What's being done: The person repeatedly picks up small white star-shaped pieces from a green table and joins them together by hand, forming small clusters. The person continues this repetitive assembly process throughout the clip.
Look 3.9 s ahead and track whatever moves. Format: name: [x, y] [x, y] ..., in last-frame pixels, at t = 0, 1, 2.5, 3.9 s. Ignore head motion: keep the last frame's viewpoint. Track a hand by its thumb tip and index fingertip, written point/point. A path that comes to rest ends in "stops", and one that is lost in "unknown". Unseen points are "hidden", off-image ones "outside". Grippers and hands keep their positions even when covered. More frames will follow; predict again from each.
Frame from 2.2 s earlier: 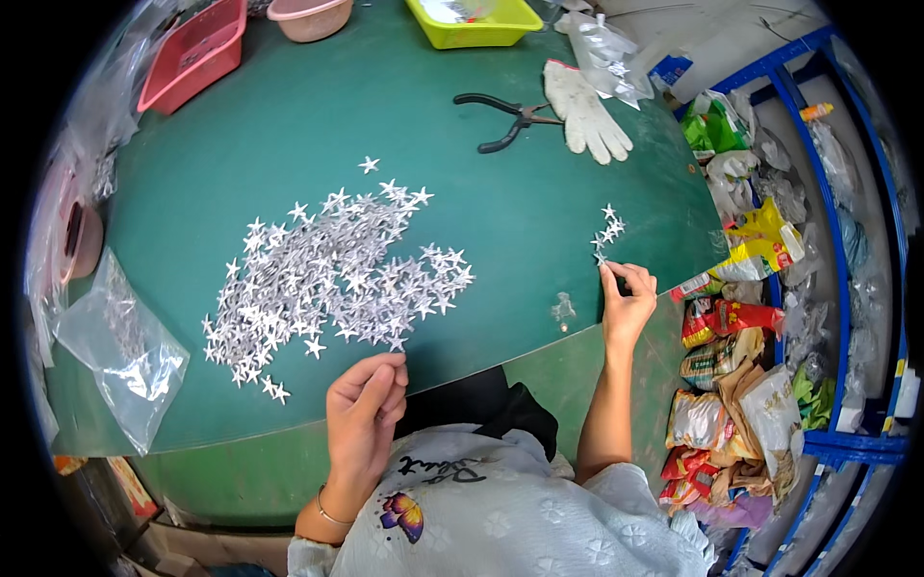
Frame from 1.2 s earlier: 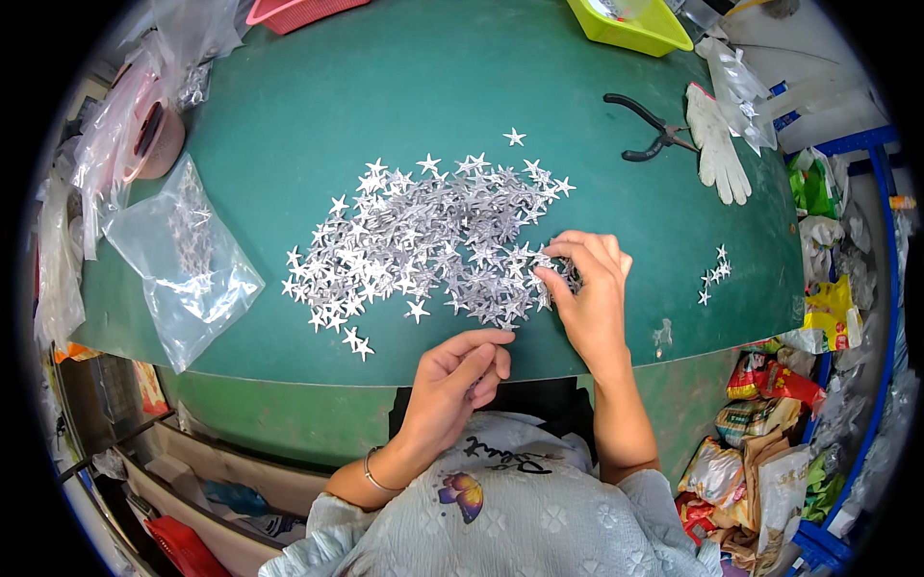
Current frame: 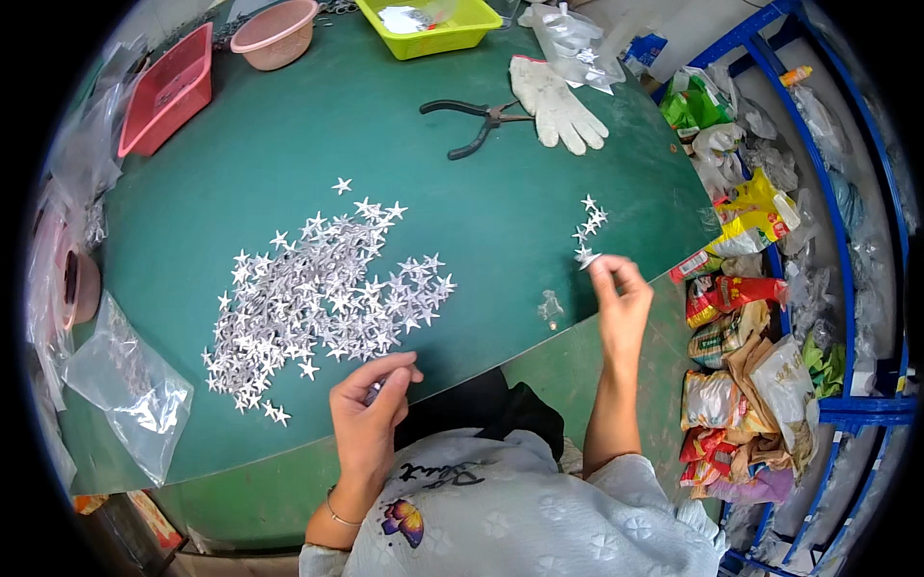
white star piece: hidden [438, 271] [430, 377] hidden
white star piece: hidden [433, 326] [433, 326] [523, 304]
left hand: [405, 372]/[411, 355] [398, 382]/[413, 370] [420, 389]/[427, 387] [401, 380]/[420, 374]
right hand: [594, 264]/[593, 265] [449, 277]/[450, 266] [432, 371]/[435, 368] [525, 314]/[530, 296]

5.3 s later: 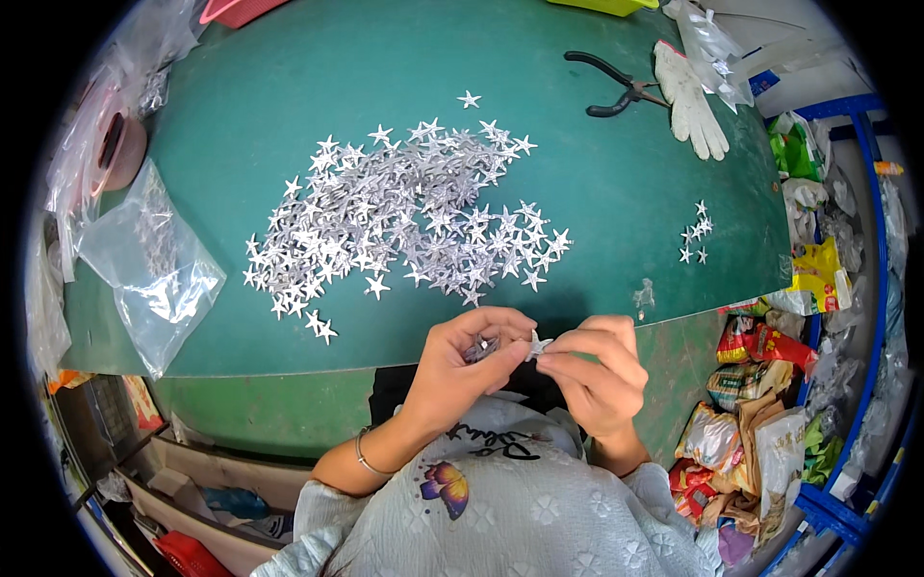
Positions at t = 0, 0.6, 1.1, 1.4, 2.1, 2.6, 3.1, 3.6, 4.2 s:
bunch of white stars: [482, 348] [461, 358] [473, 344] [470, 349] [478, 351] [479, 359] [479, 361] [476, 339] [473, 344]
white star piece: [560, 239] [573, 250] [532, 320] [535, 333] [542, 341] [521, 342] hidden hidden hidden
white star piece: hidden hidden [551, 270] [551, 270] [551, 270] [551, 270] [550, 267] [535, 330] [533, 340]
left hand: [523, 347]/[529, 325] [475, 325]/[501, 318] [527, 344]/[528, 303] [528, 354]/[528, 323] [530, 354]/[527, 347] [530, 350]/[529, 305] [494, 322]/[508, 312] [522, 335]/[531, 308] [523, 345]/[528, 329]
right hand: [549, 366]/[552, 350] [585, 259]/[590, 255] [542, 327]/[547, 312] [544, 338]/[545, 321] [544, 343]/[547, 328] [534, 348]/[539, 337] [561, 276]/[569, 258] [548, 321]/[549, 313] [537, 347]/[546, 331]

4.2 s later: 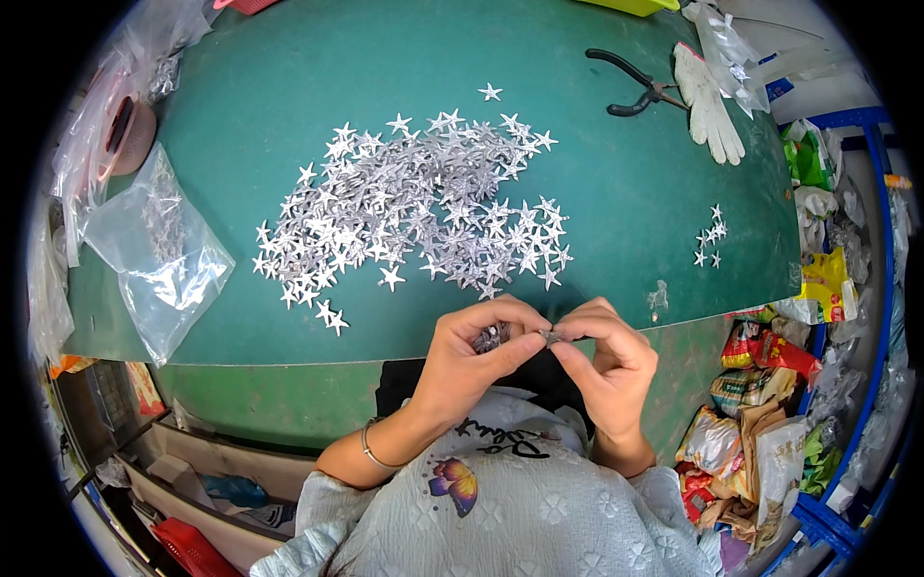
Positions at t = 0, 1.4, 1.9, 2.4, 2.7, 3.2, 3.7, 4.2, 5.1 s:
bunch of white stars: [489, 339] [474, 337] hidden hidden hidden [489, 347] [487, 358] [474, 364] [488, 346]
white star piece: [552, 338] [716, 260] [727, 246] stops
white star piece: hidden [571, 258] [571, 258] [571, 258] [572, 281] [557, 340] [560, 344] hidden hidden
white star piece: [550, 277] [550, 277] [550, 277] [550, 277] [550, 277] [550, 277] [550, 277] [550, 277] [553, 324]
left hand: [540, 342]/[545, 326] [517, 329]/[521, 316] [489, 303]/[508, 315] [482, 310]/[504, 321] [502, 319]/[516, 313] [536, 342]/[542, 328] [537, 350]/[544, 342] [475, 331]/[488, 349] [538, 342]/[542, 326]
right hand: [553, 344]/[563, 329] [722, 269]/[719, 272] [712, 265]/[715, 262] [566, 273]/[577, 249] [585, 283]/[591, 271] [565, 333]/[563, 328] [569, 336]/[564, 336] [553, 293]/[570, 274] [558, 330]/[557, 330]

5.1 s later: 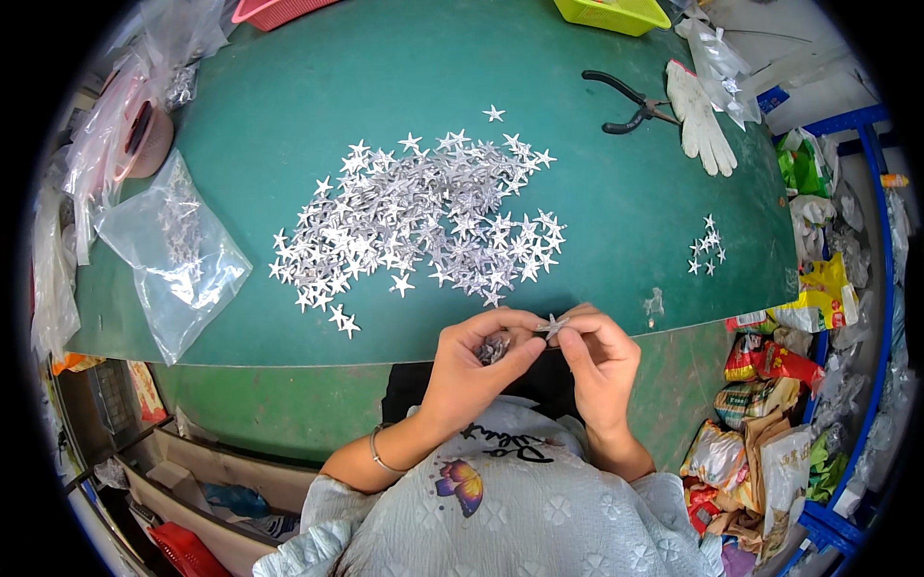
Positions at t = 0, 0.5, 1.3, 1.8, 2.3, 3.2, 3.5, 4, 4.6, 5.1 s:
white star piece: [553, 327] [547, 344] [527, 334] hidden hidden hidden hidden hidden hidden hidden
white star piece: hidden hidden hidden [570, 235] [547, 320] hidden hidden hidden hidden hidden
white star piece: hidden hidden hidden hidden hidden [551, 244] [556, 248] [556, 304] [525, 332] [530, 316]
left hand: [539, 343]/[543, 329] [530, 345]/[541, 333] [514, 330]/[529, 325] [493, 302]/[506, 323] [541, 334]/[539, 308] [501, 309]/[522, 346] [515, 316]/[534, 325] [530, 325]/[534, 294] [515, 315]/[522, 330] [516, 318]/[532, 311]
right hand: [558, 332]/[556, 332] [555, 347]/[559, 338] [567, 317]/[578, 300] [582, 246]/[586, 242] [560, 317]/[562, 310] [564, 258]/[567, 232] [564, 258]/[574, 246] [577, 291]/[556, 314] [577, 267]/[583, 249] [579, 236]/[584, 233]

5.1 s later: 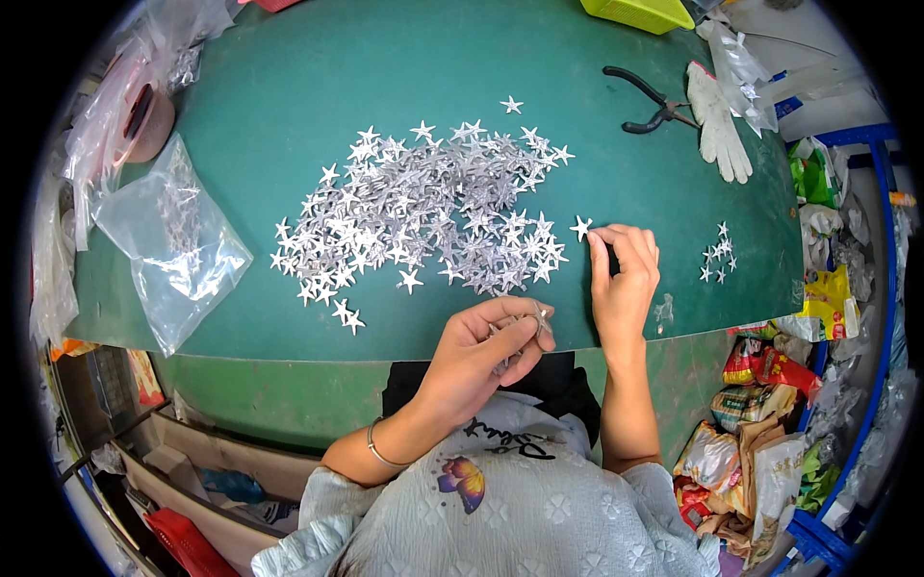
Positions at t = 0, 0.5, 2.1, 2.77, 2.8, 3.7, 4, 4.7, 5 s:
bunch of white stars: [504, 351] [501, 377] [491, 349] [505, 355] [505, 355] [486, 347] [496, 352] [491, 342] [485, 345]
white star piece: [582, 226] [580, 270] [547, 348] hidden hidden hidden hidden hidden hidden
white star piece: [543, 320] [533, 340] hidden hidden hidden hidden hidden hidden hidden
white star piece: hidden hidden hidden [567, 269] [566, 280] [543, 340] [537, 345] hidden hidden
white star piece: hidden hidden hidden [565, 259] [565, 259] [565, 259] [565, 259] [561, 287] [543, 334]
left hand: [529, 322]/[545, 315] [522, 328]/[535, 348] [527, 338]/[536, 340] [522, 328]/[537, 327] [524, 328]/[539, 323] [526, 335]/[539, 326] [534, 336]/[543, 330] [519, 322]/[532, 310] [534, 342]/[539, 325]
right hand: [594, 237]/[599, 235] [596, 275]/[599, 277] [558, 352]/[571, 330] [579, 279]/[584, 277] [577, 285]/[580, 283] [554, 335]/[555, 336] [552, 333]/[554, 336] [564, 294]/[573, 280] [548, 333]/[551, 324]

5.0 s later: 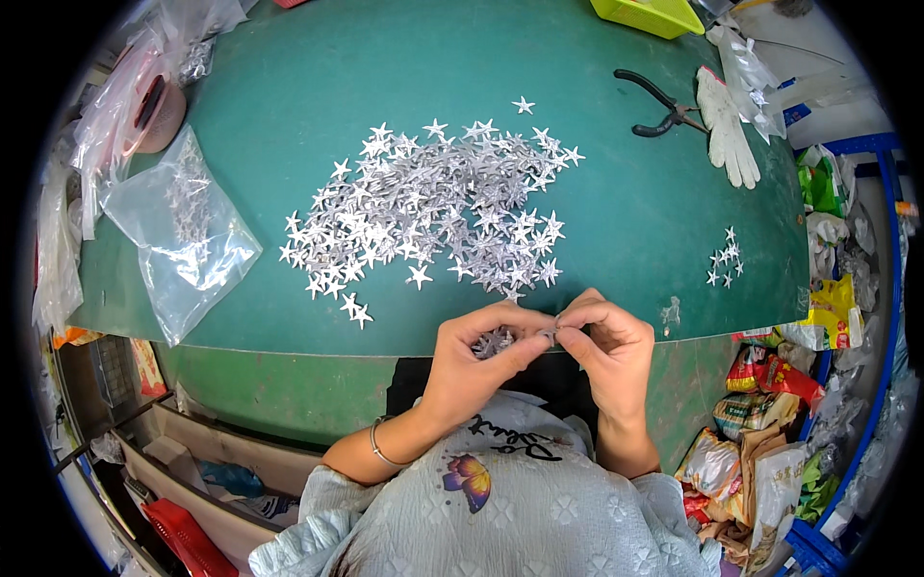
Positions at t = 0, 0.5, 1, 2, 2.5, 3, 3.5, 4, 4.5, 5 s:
bunch of white stars: [492, 343] [482, 340] [492, 346] [480, 348] [483, 348] [486, 352] [491, 356] [484, 380] [487, 355] [488, 345]
white star piece: hidden hidden hidden [572, 295] [557, 336] [560, 348] [553, 352] hidden hidden hidden
white star piece: hidden hidden hidden [544, 269] [544, 269] [544, 269] [544, 269] [544, 269] [569, 289] [546, 340]
left hand: [542, 342]/[546, 325] [525, 326]/[523, 342] [534, 341]/[539, 336] [507, 321]/[523, 316] [537, 351]/[543, 318] [538, 358]/[543, 336] [537, 348]/[545, 356] [493, 351]/[506, 364] [496, 327]/[515, 322] [536, 352]/[538, 319]
right hand: [555, 333]/[559, 324] [549, 345]/[552, 332] [551, 343]/[552, 330] [573, 300]/[576, 288] [560, 344]/[569, 332] [562, 350]/[573, 341] [559, 353]/[567, 347] [564, 288]/[572, 271] [582, 292]/[579, 293] [557, 339]/[560, 337]

